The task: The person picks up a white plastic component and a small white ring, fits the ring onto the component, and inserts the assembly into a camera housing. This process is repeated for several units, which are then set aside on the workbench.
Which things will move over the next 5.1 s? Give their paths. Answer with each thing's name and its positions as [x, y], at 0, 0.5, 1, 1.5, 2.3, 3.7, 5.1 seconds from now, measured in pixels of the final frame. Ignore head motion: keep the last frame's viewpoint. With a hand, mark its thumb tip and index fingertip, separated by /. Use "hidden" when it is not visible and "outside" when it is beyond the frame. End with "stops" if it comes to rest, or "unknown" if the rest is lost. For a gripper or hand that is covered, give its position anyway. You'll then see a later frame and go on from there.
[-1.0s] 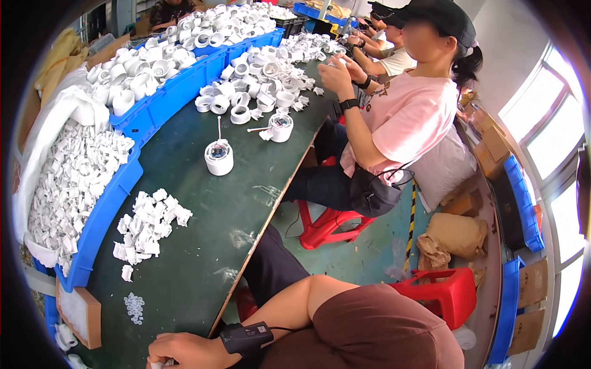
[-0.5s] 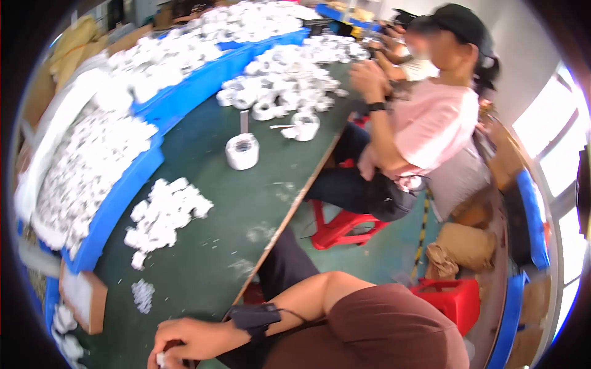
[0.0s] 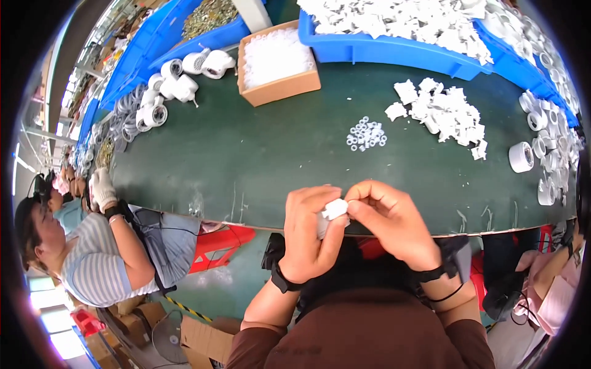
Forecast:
white plastic component: [331, 213] [338, 207] [344, 207] [340, 212] [242, 171] hidden [317, 201]
small white ring: hidden [370, 146] [365, 193] hidden hidden hidden hidden
round white camera housing: [521, 157] [521, 157] [521, 157] [521, 157] [521, 157] [514, 156] [513, 185]
left hand: [339, 216]/[334, 194] [344, 211]/[343, 192] [344, 212]/[346, 193] [345, 211]/[343, 194] [247, 179]/[232, 156] [310, 186]/[310, 172] [341, 224]/[322, 182]
right hand: [351, 206]/[345, 204] [376, 149]/[376, 145] [371, 191]/[365, 186] [354, 203]/[348, 195] [343, 205]/[337, 201] [514, 147]/[523, 136] [333, 232]/[341, 184]

